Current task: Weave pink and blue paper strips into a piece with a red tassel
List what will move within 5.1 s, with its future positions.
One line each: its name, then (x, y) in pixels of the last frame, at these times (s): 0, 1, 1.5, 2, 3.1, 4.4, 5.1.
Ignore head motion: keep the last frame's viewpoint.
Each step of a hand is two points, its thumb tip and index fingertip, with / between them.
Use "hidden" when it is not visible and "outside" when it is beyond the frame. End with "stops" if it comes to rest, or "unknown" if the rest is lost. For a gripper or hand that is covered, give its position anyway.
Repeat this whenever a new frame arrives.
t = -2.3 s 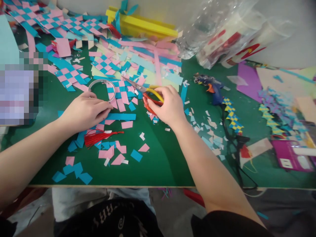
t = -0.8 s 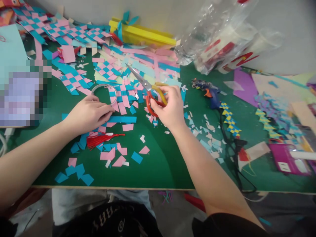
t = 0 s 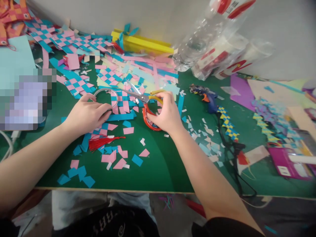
scissors with red and yellow handles: (147, 102) (146, 104) (154, 109) (153, 118) (151, 118) stops
left hand: (109, 112)/(111, 111) (114, 119)/(115, 116) (111, 115)/(113, 112) (110, 114)/(112, 112) (114, 120)/(117, 116) (113, 119)/(123, 118) (114, 118)/(124, 117)
right hand: (146, 112)/(154, 98) (146, 113)/(152, 99) (155, 119)/(157, 102) (158, 126)/(155, 114) (157, 126)/(153, 115) stops

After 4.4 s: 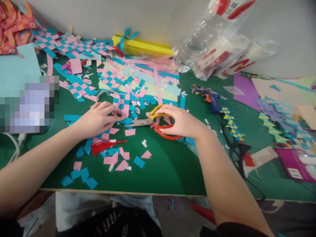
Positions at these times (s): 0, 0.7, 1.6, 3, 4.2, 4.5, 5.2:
right hand: (160, 128)/(153, 118) (158, 127)/(152, 118) (157, 128)/(151, 117) (157, 128)/(150, 118) (156, 129)/(150, 120) (153, 130)/(148, 120) (158, 127)/(152, 118)

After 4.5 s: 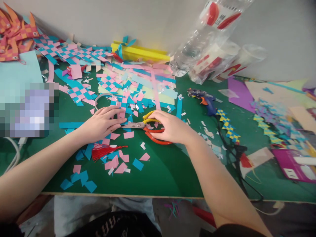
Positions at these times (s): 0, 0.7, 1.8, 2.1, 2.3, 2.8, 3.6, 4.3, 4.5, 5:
scissors with red and yellow handles: (146, 125) (151, 123) (150, 120) stops
right hand: (152, 133)/(146, 123) (156, 130)/(150, 121) (153, 128)/(152, 119) stops

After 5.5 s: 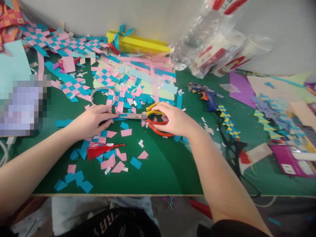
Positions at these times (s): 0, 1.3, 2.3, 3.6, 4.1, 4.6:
scissors with red and yellow handles: (147, 117) (153, 103) stops
right hand: (151, 125)/(149, 115) (156, 111)/(157, 101) (156, 112)/(157, 104) stops

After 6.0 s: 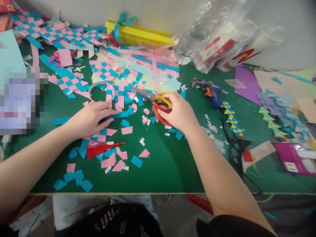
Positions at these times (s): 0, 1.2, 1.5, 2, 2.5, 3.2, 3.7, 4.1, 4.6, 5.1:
scissors with red and yellow handles: (155, 101) (162, 95) (167, 89) (167, 87) (155, 102) (149, 113) stops
long blue paper strip: (119, 115) (116, 114) (117, 109) (117, 103) (115, 103) (114, 111) (119, 112) stops
left hand: (112, 118)/(118, 114) (111, 118)/(114, 113) (108, 114)/(114, 112) (106, 112)/(112, 107) (104, 107)/(111, 105) (107, 111)/(114, 108) (109, 113)/(119, 113) (109, 114)/(119, 114) (111, 115)/(116, 113) (112, 118)/(112, 116)
right hand: (157, 110)/(159, 100) (164, 103)/(169, 93) (168, 100)/(176, 90) (167, 99)/(178, 87) (158, 113)/(162, 96) (155, 121)/(150, 109) (154, 120)/(149, 109) (153, 120)/(149, 110) (155, 121)/(150, 110) (156, 120)/(152, 109)

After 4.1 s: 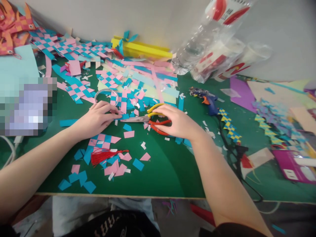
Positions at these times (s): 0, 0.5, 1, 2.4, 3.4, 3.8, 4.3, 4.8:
left hand: (114, 118)/(122, 118) (115, 119)/(120, 117) (116, 122)/(116, 120) (119, 130)/(128, 117) (116, 121)/(118, 120) (118, 129)/(125, 118) (119, 131)/(128, 117) (119, 131)/(128, 118)

